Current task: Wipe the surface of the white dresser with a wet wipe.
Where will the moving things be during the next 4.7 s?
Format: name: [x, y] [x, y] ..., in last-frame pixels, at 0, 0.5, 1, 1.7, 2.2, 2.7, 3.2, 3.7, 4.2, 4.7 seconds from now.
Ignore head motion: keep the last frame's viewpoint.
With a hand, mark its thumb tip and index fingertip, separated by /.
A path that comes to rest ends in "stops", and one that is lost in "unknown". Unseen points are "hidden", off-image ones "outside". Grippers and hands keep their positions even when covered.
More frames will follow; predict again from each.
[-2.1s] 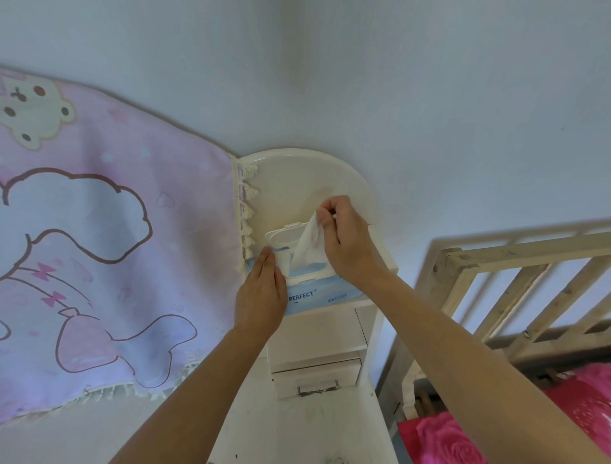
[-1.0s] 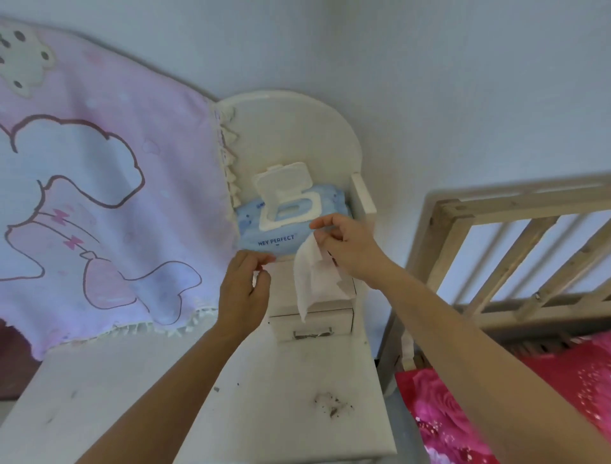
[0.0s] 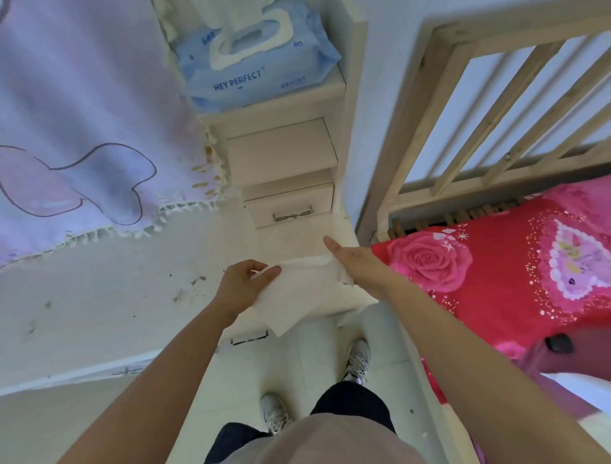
white wet wipe: [298, 290] [379, 240] [386, 298] [293, 266] [330, 243] [321, 221] [267, 243] [294, 251] [317, 242] [215, 268]
left hand: [279, 266]/[271, 274] [289, 272]/[288, 272] [261, 283]/[258, 271] [250, 283]/[253, 266] [250, 283]/[253, 267] [250, 284]/[254, 267] [252, 283]/[255, 268] [215, 288]/[219, 271] [190, 290]/[194, 278] [182, 281]/[192, 269]
right hand: [322, 237]/[334, 270] [374, 233]/[377, 238] [346, 283]/[366, 265] [291, 262]/[290, 245] [328, 246]/[335, 230] [343, 215]/[336, 221] [275, 246]/[272, 240] [303, 273]/[298, 253] [325, 242]/[324, 225] [241, 276]/[227, 265]

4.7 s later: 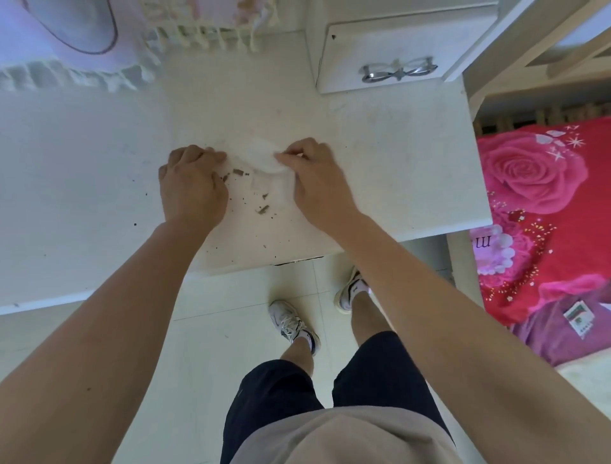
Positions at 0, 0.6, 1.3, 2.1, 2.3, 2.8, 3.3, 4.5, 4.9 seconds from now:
white wet wipe: [263, 156] [268, 190] [338, 116] [311, 99] [227, 162] [174, 158] [182, 81] [268, 165] [264, 222]
left hand: [207, 173]/[217, 154] [156, 200]/[165, 166] [129, 223]/[141, 195] [146, 223]/[144, 204] [146, 210]/[137, 197] [119, 208]/[101, 181] [119, 207]/[102, 178] [106, 294]/[118, 258] [120, 304]/[118, 260]
right hand: [307, 172]/[281, 152] [309, 221]/[285, 187] [353, 139]/[350, 110] [311, 127]/[313, 95] [246, 162]/[223, 147] [209, 179]/[193, 172] [224, 123]/[201, 88] [302, 186]/[284, 165] [281, 250]/[266, 211]

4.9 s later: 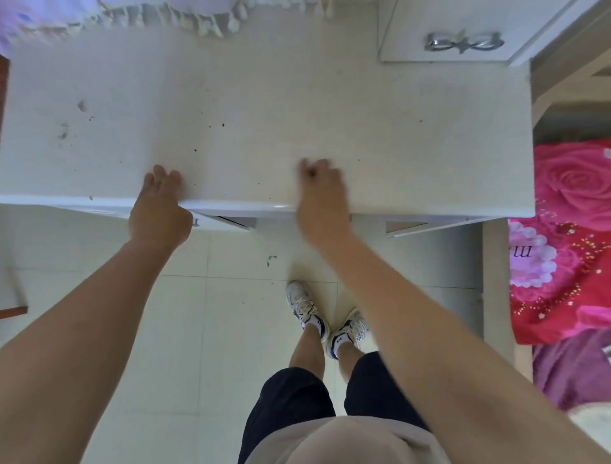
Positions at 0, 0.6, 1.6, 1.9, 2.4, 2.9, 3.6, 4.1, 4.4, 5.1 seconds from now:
white wet wipe: [305, 167] [431, 115] [175, 107] [138, 187] [133, 197] [233, 114] [176, 69] [60, 197] [200, 31] [159, 21]
left hand: [169, 214]/[176, 179] [138, 167]/[159, 152] [110, 143]/[128, 118] [100, 139]/[122, 111] [97, 181]/[108, 154] [72, 169]/[90, 143] outside/[10, 113] outside/[9, 113] outside/[12, 118] outside/[7, 112]
right hand: [316, 196]/[309, 159] [429, 134]/[438, 122] [193, 144]/[189, 123] [177, 184]/[147, 179] [178, 222]/[152, 212] [248, 167]/[241, 133] [184, 101]/[189, 75] [101, 191]/[72, 183] [211, 53]/[212, 28] [160, 48]/[163, 35]

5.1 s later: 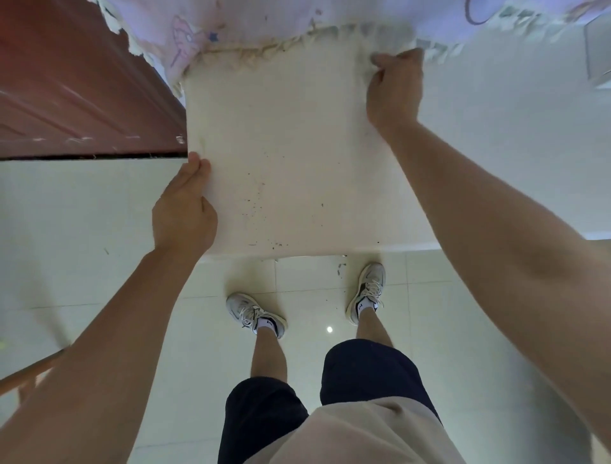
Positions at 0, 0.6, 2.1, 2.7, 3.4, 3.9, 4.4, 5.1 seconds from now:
white wet wipe: [387, 46] [279, 108] [254, 99] [273, 217] [315, 229] [303, 233] [386, 214] [278, 226]
left hand: [193, 194]/[202, 156] [178, 189]/[189, 171] [168, 210]/[195, 204] [185, 195]/[198, 209] [199, 199]/[186, 205] [201, 202]/[187, 204] [202, 202]/[189, 199] [199, 211]/[197, 217]
right hand: [386, 77]/[376, 60] [295, 110]/[272, 95] [283, 103]/[267, 95] [304, 207]/[274, 206] [346, 222]/[312, 213] [336, 268]/[309, 239] [391, 253]/[386, 216] [300, 252]/[290, 221]

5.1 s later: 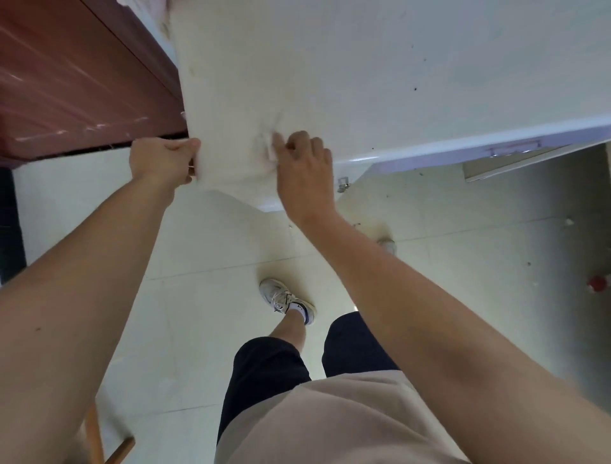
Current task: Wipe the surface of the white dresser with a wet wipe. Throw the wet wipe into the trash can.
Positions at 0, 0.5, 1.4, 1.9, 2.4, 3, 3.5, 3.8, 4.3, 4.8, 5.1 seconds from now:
white wet wipe: [271, 142] [295, 71] [324, 159] [91, 102] outside outside outside outside outside outside outside
left hand: [197, 138]/[197, 149] [185, 157]/[191, 144] [202, 176]/[205, 185] outside unknown
right hand: [296, 165]/[283, 138] [322, 65]/[312, 49] [343, 140]/[335, 134] [103, 60]/[118, 82] unknown

